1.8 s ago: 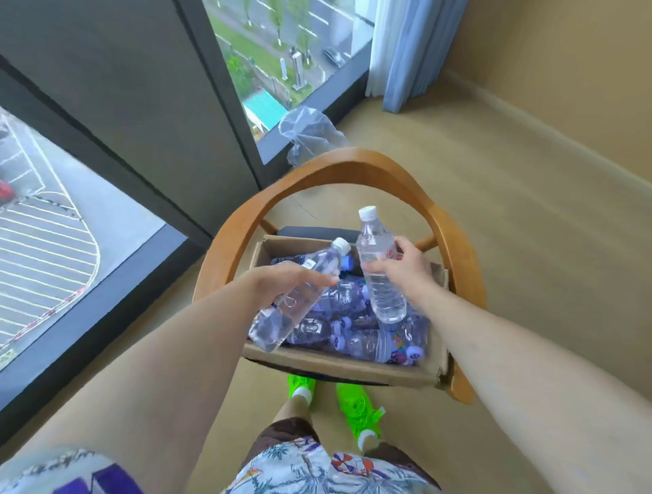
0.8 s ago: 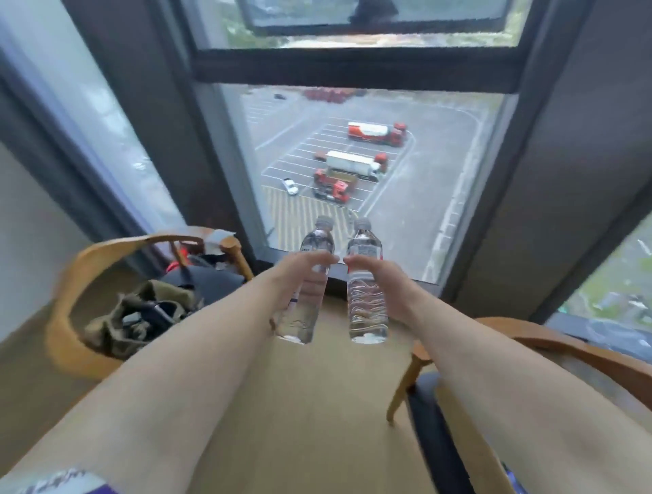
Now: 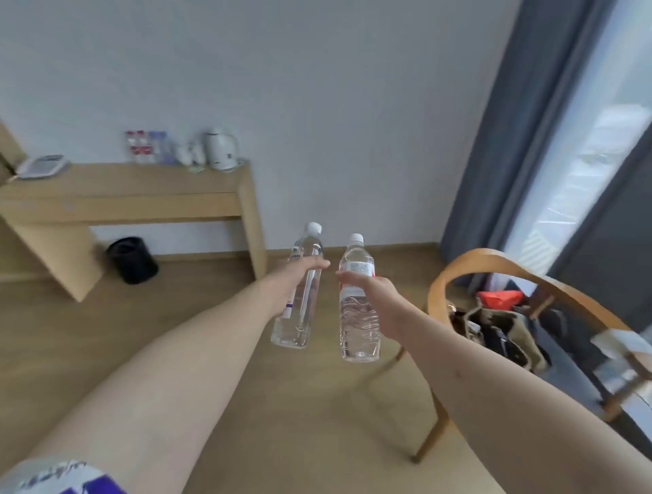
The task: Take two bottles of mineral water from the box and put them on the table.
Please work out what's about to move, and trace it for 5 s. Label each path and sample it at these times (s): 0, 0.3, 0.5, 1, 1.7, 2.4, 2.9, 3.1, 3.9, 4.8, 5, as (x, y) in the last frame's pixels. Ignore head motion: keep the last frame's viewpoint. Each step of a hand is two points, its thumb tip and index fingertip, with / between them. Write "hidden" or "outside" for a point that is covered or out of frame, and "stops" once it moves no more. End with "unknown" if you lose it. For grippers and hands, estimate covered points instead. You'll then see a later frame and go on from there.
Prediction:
white-capped bottle with white and blue label: (300, 289) (211, 277) (179, 249) (129, 221) (63, 187) (63, 156) (80, 146) (84, 142) (110, 147) (116, 142) (119, 141)
white-capped bottle with red and white label: (359, 300) (270, 268) (235, 241) (177, 206) (105, 175) (97, 147) (110, 143) (115, 144) (129, 149) (126, 140) (129, 140)
left hand: (333, 264)/(322, 267) (238, 244)/(228, 255) (203, 216)/(194, 227) (144, 192)/(139, 202) (75, 165)/(74, 174) (72, 138)/(72, 148) (87, 130)/(89, 140) (88, 121)/(93, 136) (112, 138)/(111, 140) (117, 130)/(114, 130) (118, 130)/(117, 130)
right hand: (334, 278)/(341, 288) (244, 252)/(253, 263) (209, 226)/(219, 236) (150, 189)/(165, 202) (77, 160)/(92, 170) (76, 134)/(87, 143) (97, 126)/(102, 134) (101, 128)/(111, 134) (113, 142)/(131, 138) (120, 131)/(124, 130) (123, 130)/(128, 130)

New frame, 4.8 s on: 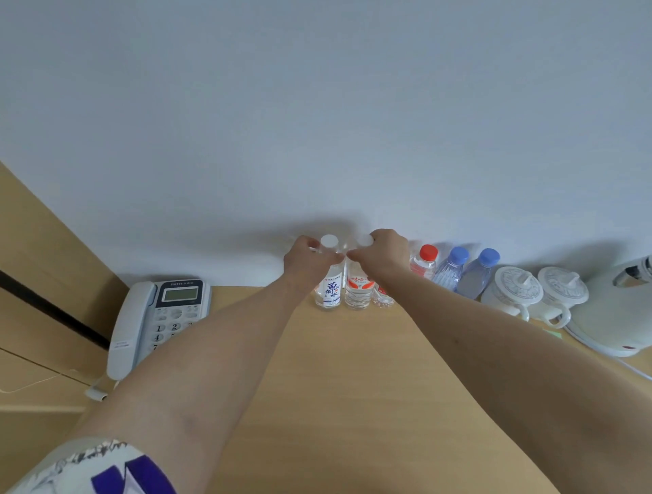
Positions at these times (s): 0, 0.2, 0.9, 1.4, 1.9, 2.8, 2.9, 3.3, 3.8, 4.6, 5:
left hand: (341, 252)/(322, 244) (344, 250)/(329, 241) (343, 242)/(327, 221) (460, 324)/(464, 282) outside unknown
right hand: (352, 256)/(367, 258) (357, 249)/(368, 250) (366, 244)/(386, 225) (485, 352)/(523, 324) outside unknown

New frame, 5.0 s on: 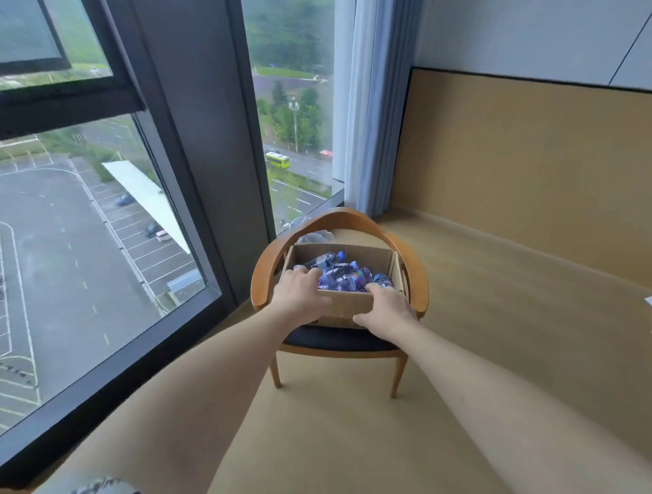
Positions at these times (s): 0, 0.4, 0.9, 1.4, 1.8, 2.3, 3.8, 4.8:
ribbed bottle with dark blue cap: (324, 261) (324, 261) (324, 261) (324, 261) (323, 262) (323, 263) (247, 212) hidden
Ganten water bottle: hidden (330, 277) (330, 277) (330, 277) (330, 277) (333, 278) (291, 214) hidden
left hand: (328, 297)/(320, 275) (319, 283)/(315, 270) (322, 244)/(317, 238) (323, 261)/(321, 253) (321, 269)/(323, 258) (320, 267)/(322, 257) (256, 196)/(241, 194) unknown
right hand: (353, 317)/(367, 290) (345, 286)/(358, 270) (346, 245)/(355, 238) (336, 262)/(352, 269) (336, 267)/(343, 266) (335, 271)/(343, 271) (267, 190)/(276, 194) unknown

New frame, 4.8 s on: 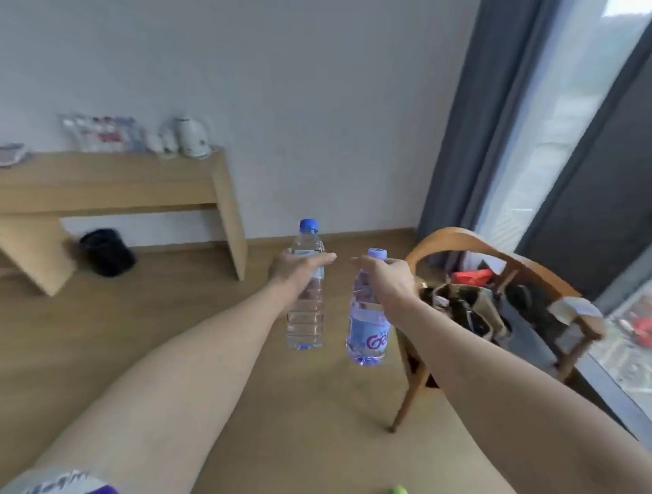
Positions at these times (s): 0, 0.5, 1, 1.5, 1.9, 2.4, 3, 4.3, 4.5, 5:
ribbed bottle with dark blue cap: (307, 287) (130, 261) (39, 239) outside outside outside (23, 141) (82, 128) stops
Ganten water bottle: (370, 310) (185, 254) (91, 231) (17, 204) (11, 189) (14, 151) (37, 137) (78, 136) (67, 132) (51, 130)
left hand: (337, 255)/(322, 259) (146, 224)/(134, 233) (38, 195)/(38, 213) outside outside outside (21, 122)/(21, 120) (77, 116)/(71, 115) (68, 114)/(64, 113) (43, 115)/(42, 117)
right hand: (351, 262)/(358, 273) (153, 224)/(164, 232) (57, 204)/(69, 213) outside/(1, 185) outside outside/(2, 136) (28, 119)/(33, 123) (72, 122)/(76, 125) (60, 117)/(64, 122) (41, 119)/(52, 122)

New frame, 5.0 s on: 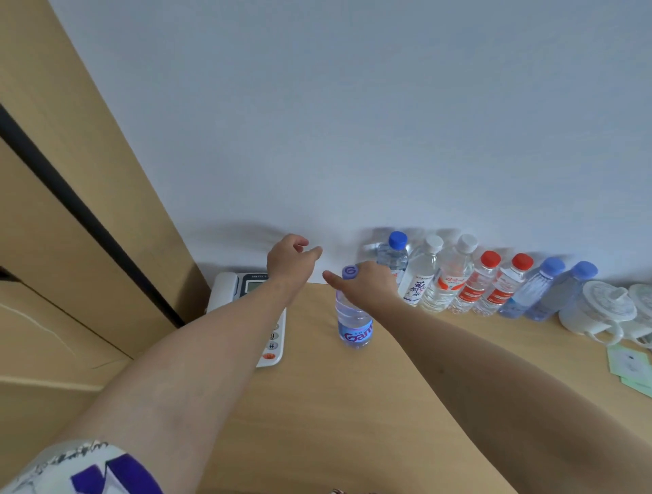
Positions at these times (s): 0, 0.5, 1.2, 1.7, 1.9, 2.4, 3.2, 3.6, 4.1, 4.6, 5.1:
Ganten water bottle: (354, 310) (350, 293) (349, 279) (354, 286) (354, 286) (354, 286) hidden hidden hidden hidden hidden
left hand: (318, 246)/(306, 241) (308, 247)/(298, 243) (298, 244)/(289, 239) (346, 239)/(340, 228) (404, 271)/(402, 256) outside unknown
right hand: (326, 270)/(358, 286) (338, 280)/(354, 269) (341, 252)/(357, 247) (379, 258)/(391, 245) (437, 311)/(453, 296) outside unknown

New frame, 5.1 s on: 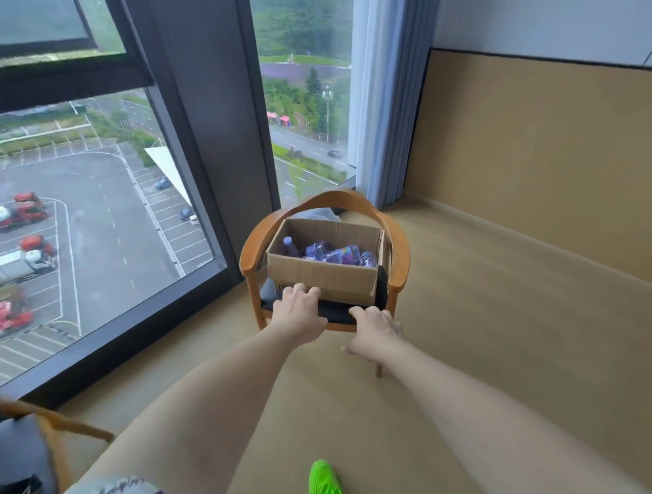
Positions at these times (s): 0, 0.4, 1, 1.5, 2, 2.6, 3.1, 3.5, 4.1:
Ganten water bottle: (290, 249) (290, 249) hidden hidden (303, 254) (298, 217) (291, 151) (276, 141) (207, 182)
Ganten water bottle: hidden (302, 264) (302, 264) (302, 264) (301, 267) (300, 240) (310, 178) (308, 155) (243, 179)
left hand: (324, 315)/(317, 295) (319, 268)/(315, 255) (297, 232)/(292, 228) (291, 249)/(288, 245) (303, 262)/(302, 254) (304, 219)/(299, 221) (290, 142)/(292, 148) (278, 127)/(275, 134) (200, 153)/(195, 167)
right hand: (338, 345)/(350, 314) (329, 278)/(341, 259) (306, 242)/(313, 236) (301, 263)/(311, 260) (301, 269)/(311, 266) (300, 242)/(308, 234) (321, 154)/(317, 161) (299, 122)/(301, 137) (208, 154)/(212, 161)

